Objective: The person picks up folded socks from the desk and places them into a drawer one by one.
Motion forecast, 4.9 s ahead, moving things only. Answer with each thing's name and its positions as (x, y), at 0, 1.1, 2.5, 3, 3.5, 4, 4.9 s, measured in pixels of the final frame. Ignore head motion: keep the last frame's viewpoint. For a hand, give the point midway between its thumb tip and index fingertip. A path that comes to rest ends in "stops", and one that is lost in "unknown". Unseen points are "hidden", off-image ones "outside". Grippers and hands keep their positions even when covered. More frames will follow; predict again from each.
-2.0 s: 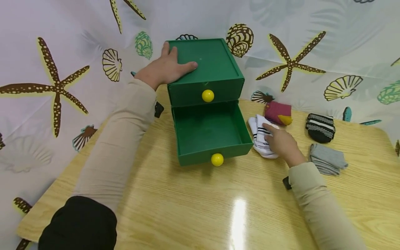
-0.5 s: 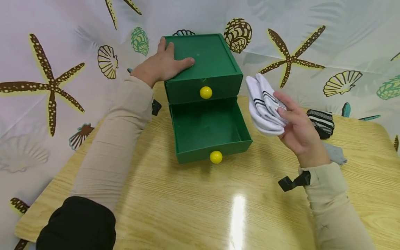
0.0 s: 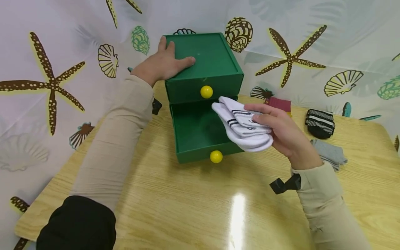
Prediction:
white socks with black stripes: (244, 126) (193, 128) (192, 129) (189, 129) (193, 129) stops
gray folded socks: (330, 154) (330, 154) (330, 154) (330, 154) (330, 154) (330, 154) (315, 164)
right hand: (231, 114) (192, 120) (188, 124) (184, 129) (202, 117) (275, 116) (294, 157)

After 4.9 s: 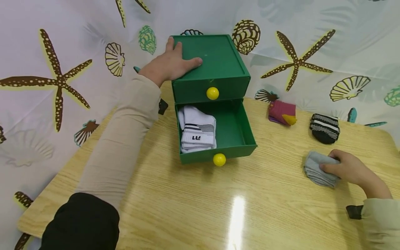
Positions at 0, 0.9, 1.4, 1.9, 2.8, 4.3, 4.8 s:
gray folded socks: (321, 169) (288, 138) (251, 123) (227, 125) (223, 131) (233, 129) (233, 129)
right hand: (299, 161) (272, 130) (237, 112) (218, 113) (212, 134) (209, 156) (206, 150)

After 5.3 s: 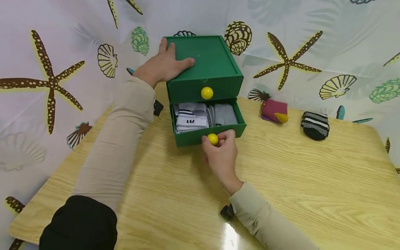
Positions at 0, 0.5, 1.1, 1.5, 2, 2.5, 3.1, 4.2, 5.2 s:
green drawer with yellow knob: (210, 134) (207, 124) (205, 117) (204, 113) (204, 110) stops
green drawer with yellow knob: hidden hidden hidden hidden (192, 127) (192, 127) (199, 125) (204, 140) (210, 164)
right hand: (198, 136) (196, 126) (193, 118) (193, 114) (192, 113) (191, 112) (192, 125) (195, 140) (200, 162)

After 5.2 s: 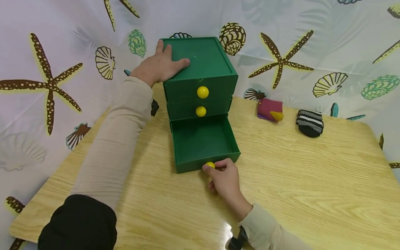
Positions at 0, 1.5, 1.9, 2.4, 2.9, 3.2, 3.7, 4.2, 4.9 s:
maroon and yellow socks: (270, 110) (270, 110) (268, 110) (265, 113) (260, 114) (254, 118) (220, 131) (192, 151) (190, 157)
green drawer with yellow knob: (208, 162) (208, 172) stops
right hand: (198, 161) (258, 119) (260, 114) (251, 117) (247, 115) (245, 110) (209, 124) (184, 144) (186, 150)

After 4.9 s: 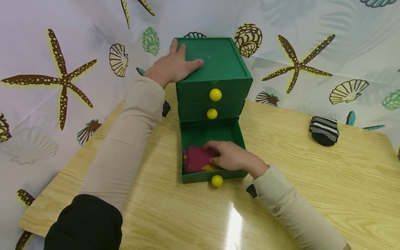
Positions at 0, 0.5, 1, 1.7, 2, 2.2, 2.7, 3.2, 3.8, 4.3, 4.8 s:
black socks with white pattern: (324, 131) (324, 131) (324, 131) (316, 136) (313, 140) (310, 146) (304, 150) (293, 141) (271, 138) (245, 145) (229, 148)
right hand: (195, 152) (220, 133) (298, 112) (296, 128) (294, 128) (288, 133) (283, 139) (274, 125) (252, 123) (231, 128) (213, 131)

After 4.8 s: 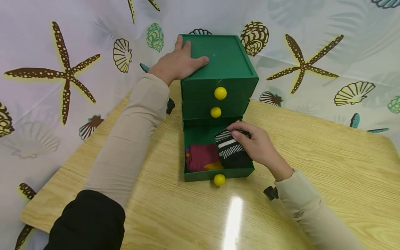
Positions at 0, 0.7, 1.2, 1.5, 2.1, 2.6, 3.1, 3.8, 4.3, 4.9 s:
black socks with white pattern: (233, 148) (228, 150) (227, 152) (226, 152) (221, 151) (237, 149) stops
green drawer with yellow knob: (218, 174) (218, 174) (218, 174) (218, 174) (218, 174) (218, 174) (218, 174) (219, 170) (217, 154) (219, 148)
right hand: (217, 130) (217, 133) (217, 138) (217, 137) (208, 145) (221, 159) (221, 175) (207, 169) (206, 153) (207, 146)

